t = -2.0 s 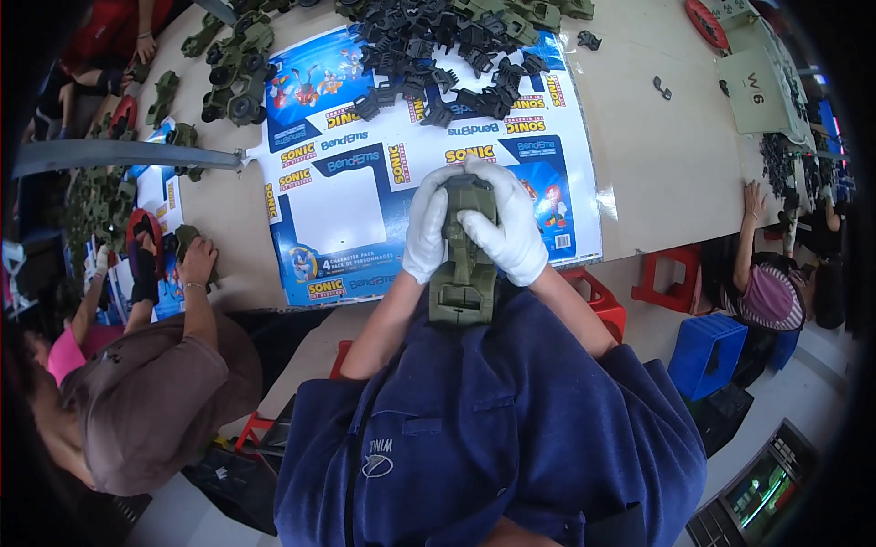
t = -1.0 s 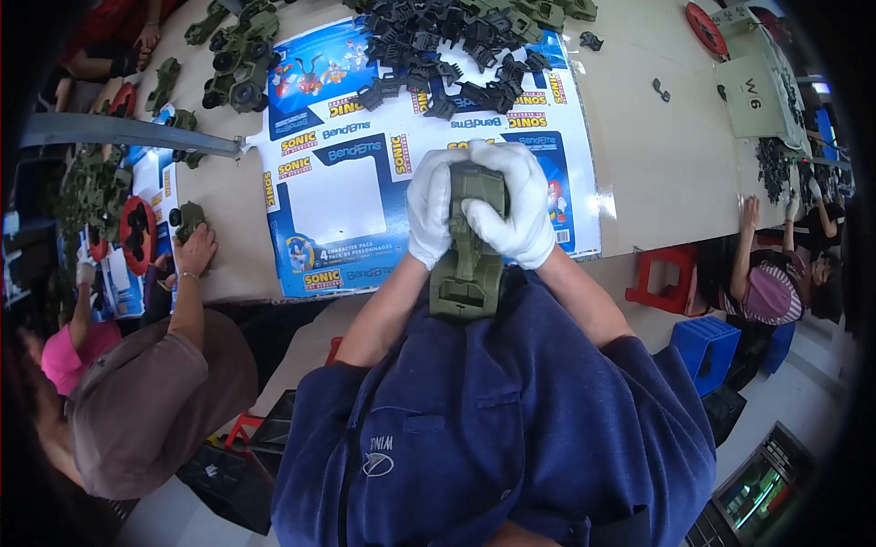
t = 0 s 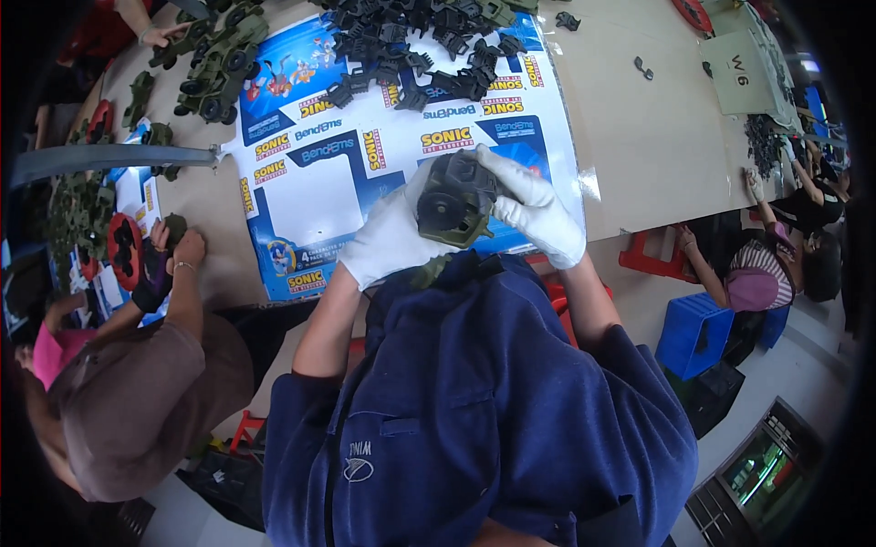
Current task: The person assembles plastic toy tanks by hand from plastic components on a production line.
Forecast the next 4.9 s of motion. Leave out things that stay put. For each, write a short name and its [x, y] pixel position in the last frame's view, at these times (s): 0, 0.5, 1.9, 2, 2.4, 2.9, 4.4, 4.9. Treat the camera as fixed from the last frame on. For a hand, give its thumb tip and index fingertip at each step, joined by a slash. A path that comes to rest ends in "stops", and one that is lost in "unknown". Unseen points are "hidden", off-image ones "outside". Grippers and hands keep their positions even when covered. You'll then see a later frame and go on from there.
green toy vehicle: [449, 212] [422, 230] [437, 271] [434, 272] [440, 239] [494, 196] [665, 71] hidden
green toy vehicle: hidden hidden [329, 140] [329, 140] [329, 140] [321, 126] [369, 215] [380, 230]
black plastic part: hidden hidden hidden hidden hidden hidden [478, 133] [431, 140]
left hand: [463, 241]/[451, 174] [422, 234]/[436, 181] [432, 265]/[441, 235] [434, 266]/[441, 235] [437, 246]/[427, 208] [392, 132]/[351, 124] [388, 213]/[356, 189] [403, 219]/[390, 180]
right hand: [491, 199]/[478, 157] [478, 237]/[493, 245] [487, 281]/[509, 283] [483, 277]/[512, 289] [489, 213]/[493, 225] [509, 194]/[497, 191] [471, 141]/[486, 114] [449, 152]/[432, 135]

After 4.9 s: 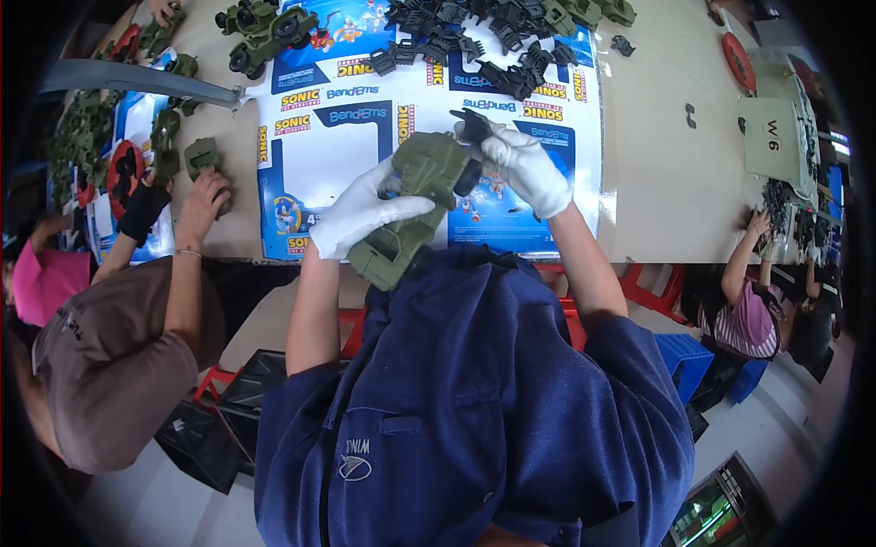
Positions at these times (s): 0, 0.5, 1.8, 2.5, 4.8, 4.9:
green toy vehicle: [412, 208] [446, 224] [560, 164] [691, 115] hidden hidden
green toy vehicle: [272, 40] [272, 40] [272, 40] [341, 125] [423, 227] [436, 229]
black plastic part: [472, 127] [490, 148] hidden hidden hidden hidden
black plastic part: hidden hidden [393, 57] [392, 59] [476, 135] [481, 140]
left hand: [430, 201]/[422, 157] [460, 211]/[450, 170] [422, 119]/[406, 105] [325, 143]/[314, 129] [428, 205]/[419, 159] [453, 214]/[443, 164]
right hand: [488, 144]/[473, 123] [512, 165]/[481, 138] [606, 165]/[590, 151] [406, 71]/[403, 46] [497, 142]/[472, 123] [504, 152]/[470, 127]

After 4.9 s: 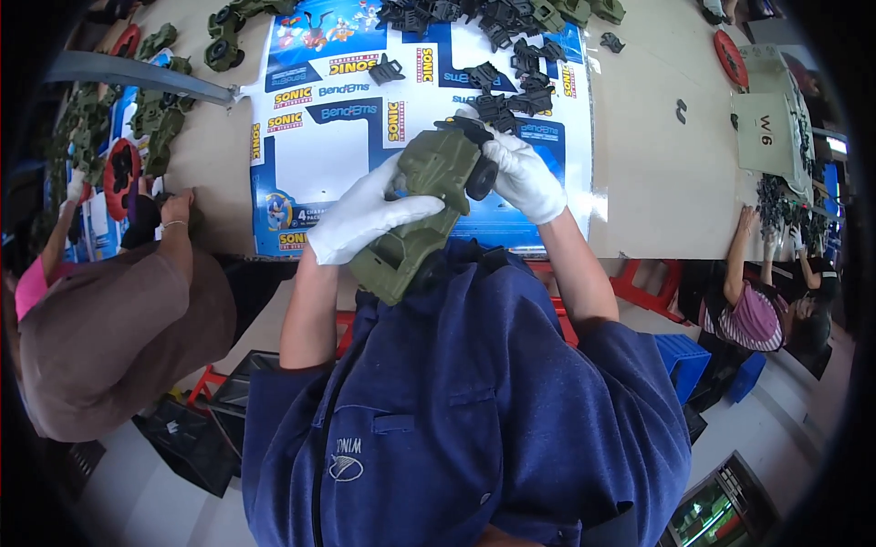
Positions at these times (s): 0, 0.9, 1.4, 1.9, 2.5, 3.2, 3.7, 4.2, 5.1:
green toy vehicle: [419, 211] [428, 212] [426, 210] [454, 209] [465, 215] [696, 93] hidden hidden hidden
green toy vehicle: [223, 41] [223, 41] [223, 41] [223, 41] [223, 41] [232, 30] [371, 154] [411, 185] [454, 214]
black plastic part: [386, 70] [386, 70] [386, 70] [386, 70] [386, 70] [386, 70] [419, 87] [471, 152] [482, 136]
left hand: [440, 203]/[430, 156] [450, 204]/[438, 149] [452, 201]/[440, 149] [438, 160]/[433, 110] [452, 148]/[450, 146] [247, 55]/[230, 49] [324, 180]/[317, 174] [431, 178]/[363, 149] [483, 221]/[438, 164]
right hand: [490, 141]/[457, 120] [497, 151]/[464, 115] [500, 146]/[468, 112] [465, 205]/[463, 103] [491, 160]/[493, 147] [508, 146]/[508, 134] [410, 98]/[411, 99] [482, 159]/[496, 146] [496, 141]/[484, 117]

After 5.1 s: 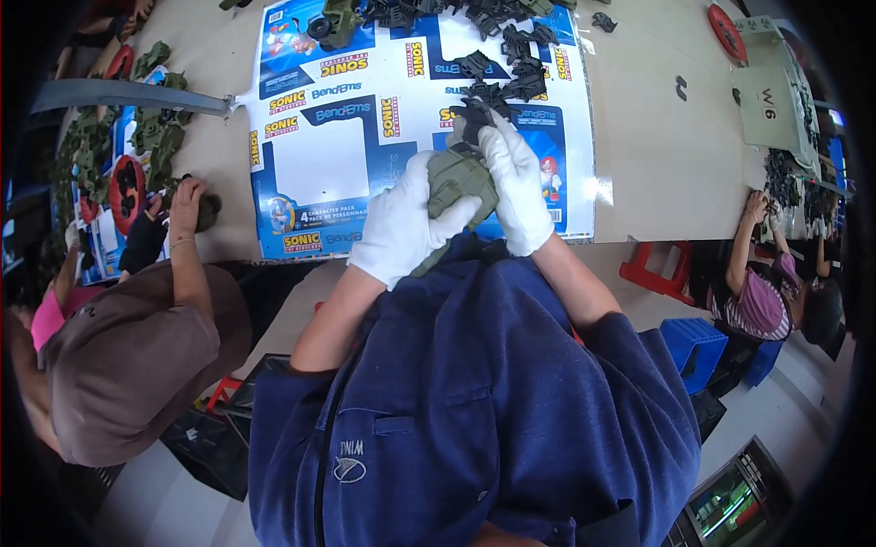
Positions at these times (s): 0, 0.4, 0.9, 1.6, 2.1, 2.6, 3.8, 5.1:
green toy vehicle: [449, 205] [430, 215] [431, 217] [456, 213] [445, 215] [584, 140] [672, 92] hidden
green toy vehicle: [335, 23] [335, 23] [335, 23] [335, 23] [335, 23] [335, 23] [436, 181] [441, 219]
left hand: [478, 210]/[431, 156] [472, 227]/[434, 151] [484, 203]/[435, 154] [466, 185]/[419, 106] [429, 142]/[448, 129] [395, 75]/[364, 70] [429, 205]/[422, 156] [464, 216]/[451, 172]
right hand: [485, 129]/[472, 106] [492, 143]/[478, 105] [501, 162]/[475, 131] [468, 209]/[468, 104] [440, 193]/[465, 121] [617, 154]/[604, 144] [523, 180]/[519, 144] [523, 169]/[492, 141]

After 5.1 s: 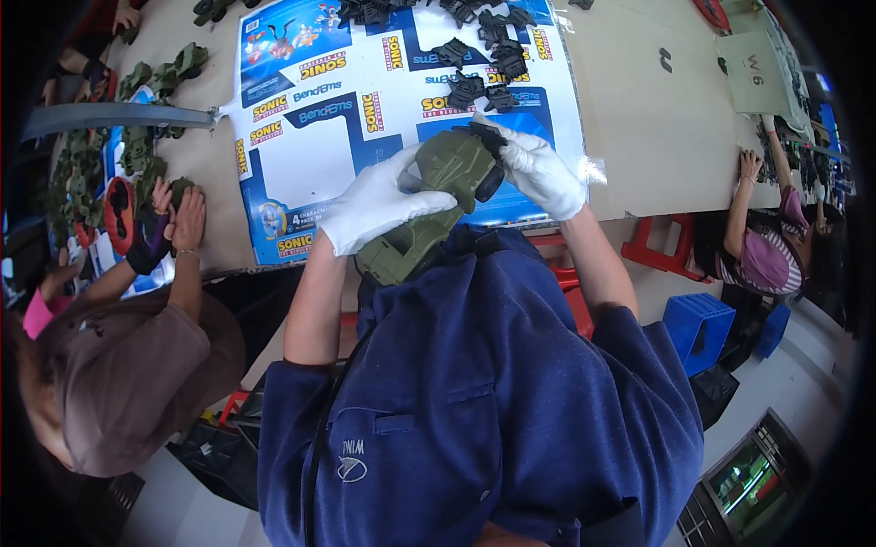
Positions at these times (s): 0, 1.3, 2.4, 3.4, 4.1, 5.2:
green toy vehicle: [428, 205] [371, 216] [476, 151] [703, 101] [703, 101] hidden
green toy vehicle: hidden [209, 171] [209, 171] [353, 152] [406, 170] [426, 184]
black plastic part: [486, 137] [431, 114] hidden hidden hidden hidden
black plastic part: hidden hidden hidden [497, 141] [459, 114] [438, 115]
left hand: [452, 201]/[437, 158] [424, 131]/[428, 101] [385, 127]/[369, 121] [366, 170]/[337, 128] [426, 176]/[404, 128] [428, 148]/[421, 104]
right hand: [509, 148]/[476, 124] [441, 199]/[456, 94] [523, 115]/[525, 112] [506, 137]/[517, 116] [477, 129]/[453, 103] [441, 194]/[448, 88]

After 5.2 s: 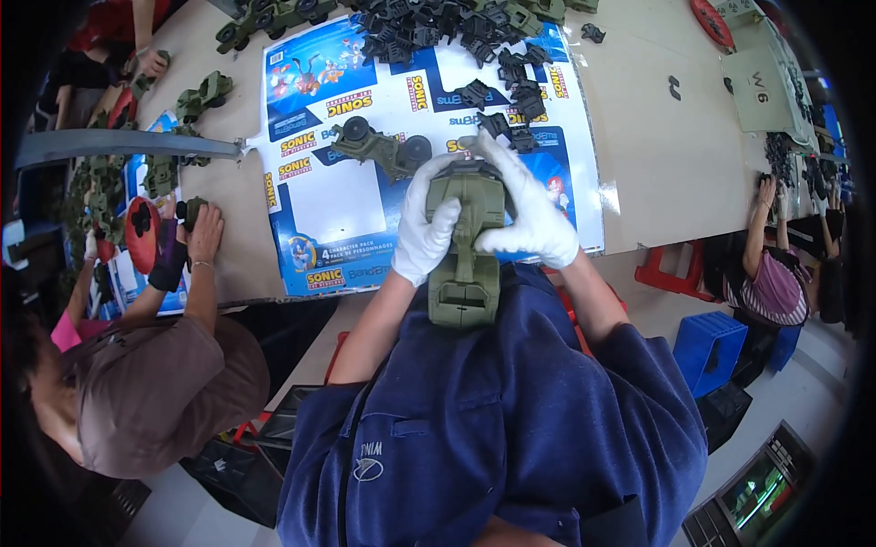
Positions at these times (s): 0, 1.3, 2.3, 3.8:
green toy vehicle: [465, 243] [471, 245] [637, 50] [637, 50]
green toy vehicle: [381, 148] [381, 148] [409, 199] [467, 226]
black plastic part: hidden hidden [513, 169] [497, 147]
left hand: [463, 203]/[452, 154] [462, 181]/[464, 185] [424, 198]/[394, 165] [481, 213]/[460, 170]
right hand: [472, 241]/[478, 139] [484, 188]/[485, 179] [523, 155]/[540, 155] [490, 219]/[491, 140]

